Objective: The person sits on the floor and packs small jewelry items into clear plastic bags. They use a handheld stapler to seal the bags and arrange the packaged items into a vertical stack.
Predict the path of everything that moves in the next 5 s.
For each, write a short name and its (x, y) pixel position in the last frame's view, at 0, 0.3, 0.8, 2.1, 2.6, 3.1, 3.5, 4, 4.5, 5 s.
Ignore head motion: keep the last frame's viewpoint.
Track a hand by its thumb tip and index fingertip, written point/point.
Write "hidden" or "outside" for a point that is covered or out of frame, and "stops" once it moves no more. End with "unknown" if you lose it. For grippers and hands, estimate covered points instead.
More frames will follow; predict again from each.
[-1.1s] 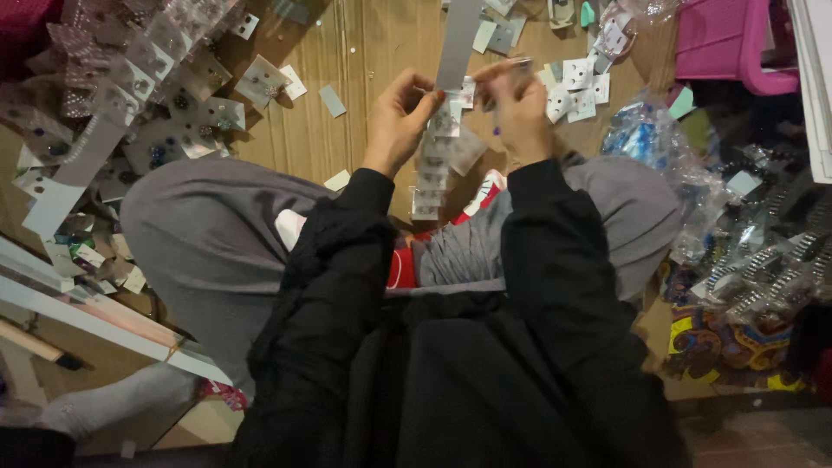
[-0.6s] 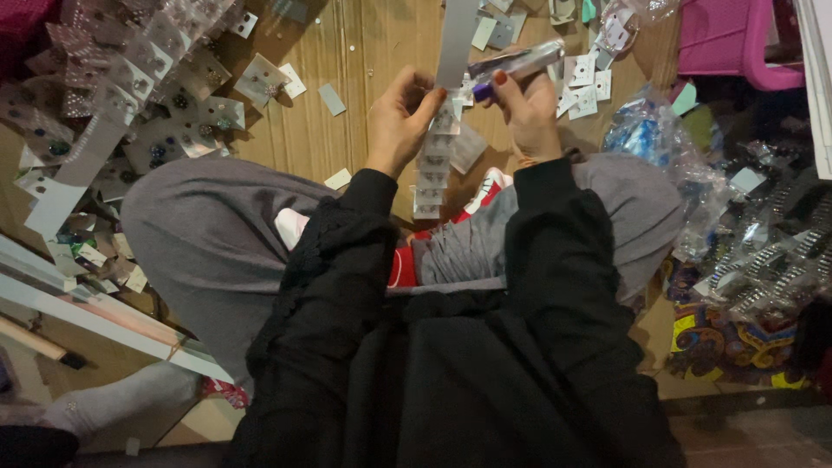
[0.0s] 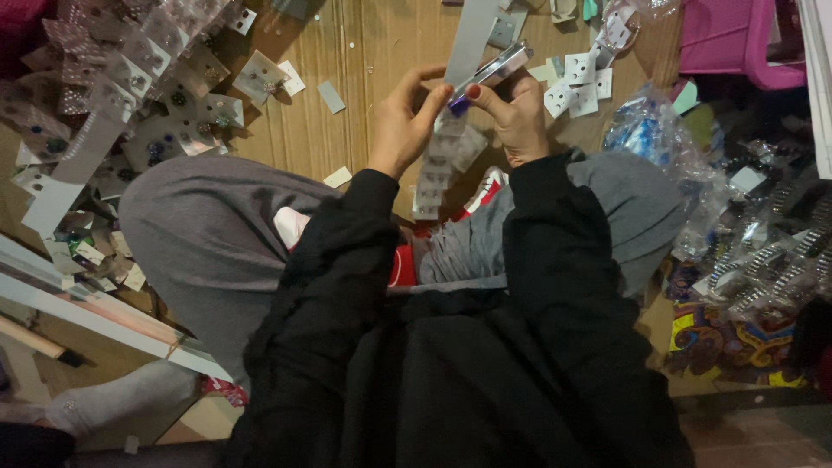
metal stapler with purple tip: (494, 74) (481, 71) (515, 53) (503, 75) (500, 81) (488, 95) (481, 96) (439, 145) (510, 72) (491, 75)
long white card strip with attached earring packets: (452, 107) (445, 102) (418, 90) (418, 90) (418, 90) (418, 90) (418, 90) (421, 96) (438, 91) (443, 91)
clear packet with white earring card: hidden hidden hidden (445, 103) (454, 109) (444, 120) (443, 120) (424, 101) (453, 102) (445, 99)
left hand: (447, 88)/(447, 73) (457, 103)/(442, 101) outside (446, 72)/(449, 70) (444, 95)/(457, 73) (434, 91)/(450, 78) (431, 97)/(442, 81) (405, 79)/(399, 66) (430, 73)/(430, 66) (441, 85)/(434, 76)
right hand: (466, 86)/(468, 81) (459, 85)/(475, 72) (500, 50)/(502, 47) (463, 82)/(470, 72) (464, 93)/(467, 81) (462, 103)/(458, 92) (458, 113)/(456, 94) (431, 168)/(428, 159) (468, 85)/(476, 80) (456, 79)/(463, 77)

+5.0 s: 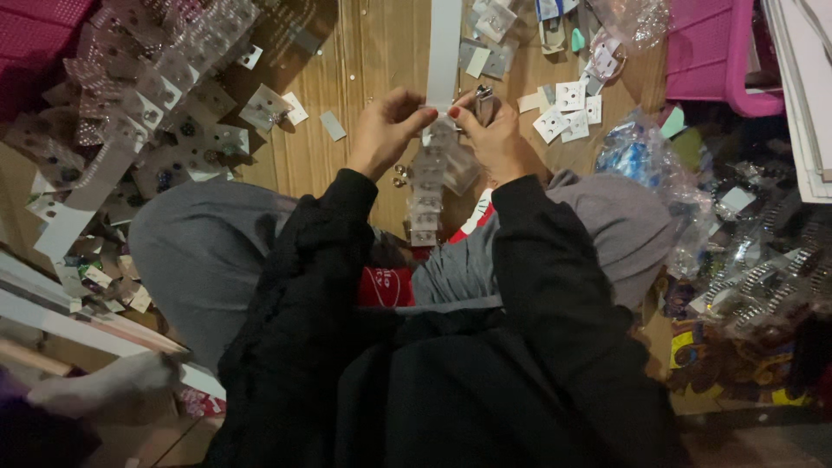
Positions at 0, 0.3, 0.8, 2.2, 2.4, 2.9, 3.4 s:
metal stapler with purple tip: (484, 104) (480, 107) (502, 97) (483, 98) (479, 93) (475, 23) outside
long white card strip with attached earring packets: (438, 120) (437, 121) (436, 120) (443, 122) (439, 122) (398, 105) (386, 95)
clear packet with white earring card: (439, 129) (438, 130) (434, 128) (439, 139) (437, 138) (399, 112) (393, 110)
left hand: (436, 114)/(429, 106) (428, 110)/(422, 117) (426, 108)/(426, 113) (455, 130)/(441, 118) (456, 128)/(433, 122) (414, 105)/(390, 101) (375, 74)/(361, 49)
right hand: (450, 108)/(456, 106) (450, 111)/(453, 114) (492, 85)/(476, 88) (458, 110)/(469, 109) (455, 107)/(461, 94) (457, 14)/outside outside

